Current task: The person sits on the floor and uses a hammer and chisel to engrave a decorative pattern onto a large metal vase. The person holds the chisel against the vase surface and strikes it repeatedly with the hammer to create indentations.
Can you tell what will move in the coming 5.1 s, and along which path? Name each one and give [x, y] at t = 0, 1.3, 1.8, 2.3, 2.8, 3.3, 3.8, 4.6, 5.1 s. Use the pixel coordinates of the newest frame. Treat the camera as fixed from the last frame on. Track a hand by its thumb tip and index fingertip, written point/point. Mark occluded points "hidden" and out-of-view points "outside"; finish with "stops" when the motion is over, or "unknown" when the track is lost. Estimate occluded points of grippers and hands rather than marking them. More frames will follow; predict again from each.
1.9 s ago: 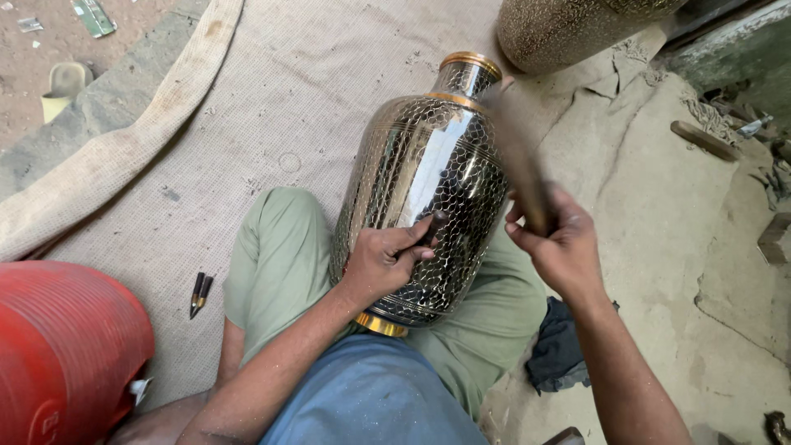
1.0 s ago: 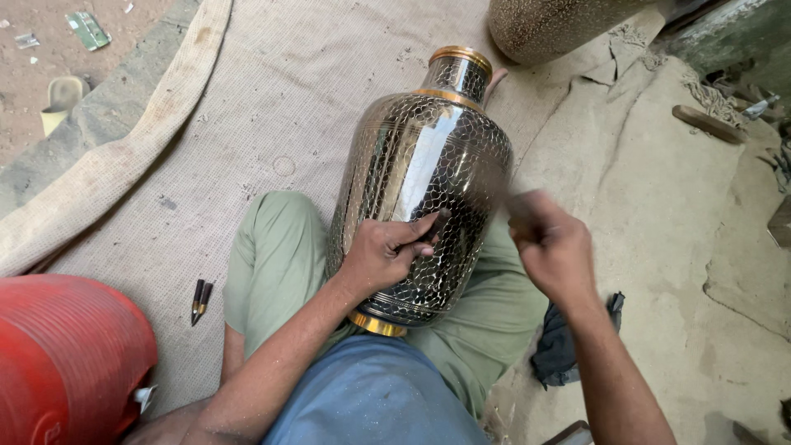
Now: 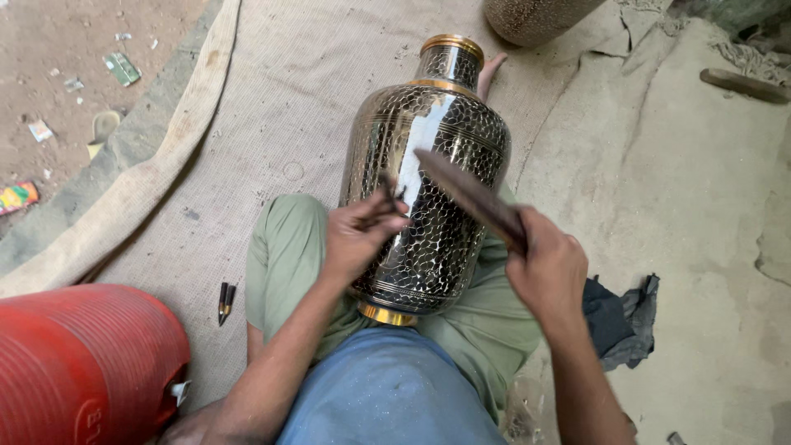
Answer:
wooden stick mallet: [476, 200] [498, 237] [516, 223] [526, 228] [509, 225] [492, 209] [481, 185] [489, 260] [485, 256]
small metal chisel: [389, 195] [439, 243] [435, 243] [426, 242] [423, 246] [424, 244] [427, 246] [452, 247] [455, 255]
left hand: [404, 219]/[401, 184] [435, 256]/[447, 226] [427, 256]/[442, 228] [420, 255]/[428, 228] [424, 253]/[432, 226] [426, 255]/[433, 227] [423, 255]/[436, 227] [435, 259]/[458, 246] [428, 259]/[467, 246]
right hand: [518, 247]/[514, 221] [521, 272]/[529, 251] [563, 248]/[545, 224] [563, 244]/[540, 219] [543, 240]/[530, 212] [536, 239]/[522, 214] [523, 247]/[517, 206] [475, 297]/[500, 282] [500, 279]/[519, 262]

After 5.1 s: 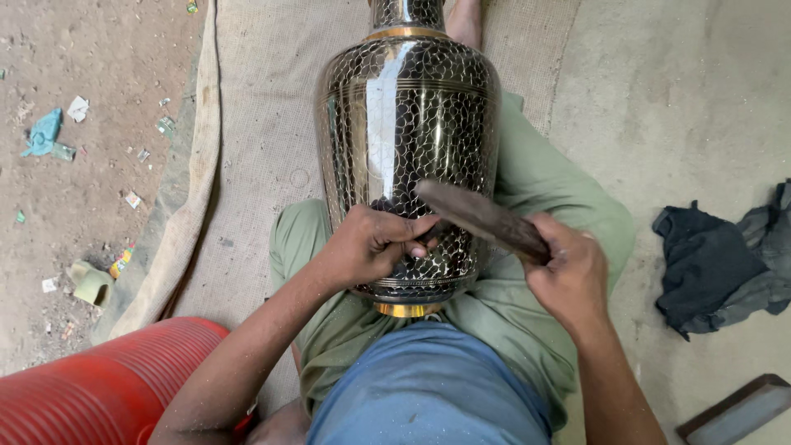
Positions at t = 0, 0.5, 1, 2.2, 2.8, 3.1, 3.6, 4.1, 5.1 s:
wooden stick mallet: [487, 221] [512, 191] [490, 242] [569, 225] [554, 234] [558, 258] [494, 233] [520, 193] [549, 201]
small metal chisel: [434, 231] [435, 229] [433, 232] [421, 374] [427, 233] [390, 191] [429, 223] [428, 222] [435, 226]
left hand: [407, 243]/[442, 218] [409, 245]/[442, 219] [405, 245]/[438, 226] [380, 377]/[419, 371] [414, 272]/[421, 217] [402, 225]/[395, 176] [412, 240]/[434, 208] [402, 233]/[435, 210] [402, 236]/[435, 220]
right hand: [512, 245]/[530, 218] [511, 249]/[523, 219] [530, 280]/[537, 241] [547, 282]/[558, 252] [536, 289]/[548, 265] [529, 288]/[537, 266] [505, 280]/[525, 256] [514, 255]/[533, 215] [514, 257]/[525, 232]

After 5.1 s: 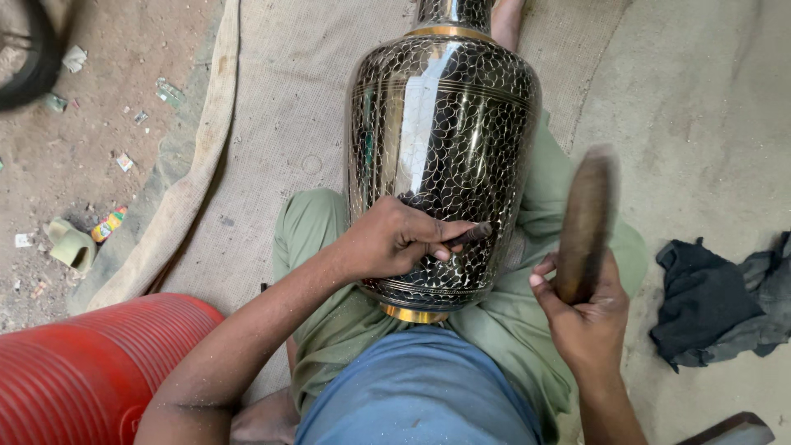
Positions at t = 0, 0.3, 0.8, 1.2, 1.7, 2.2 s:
wooden stick mallet: [586, 226] [527, 234] [554, 207] [517, 223] [552, 226] [534, 229]
left hand: [430, 243]/[469, 231] [434, 247]/[475, 228] [437, 245]/[478, 227] [446, 254]/[481, 227] stops
right hand: [540, 278]/[556, 253] [539, 271]/[552, 247] [532, 255]/[554, 227] [528, 253]/[547, 232] [536, 269]/[555, 241] [542, 278]/[549, 254]

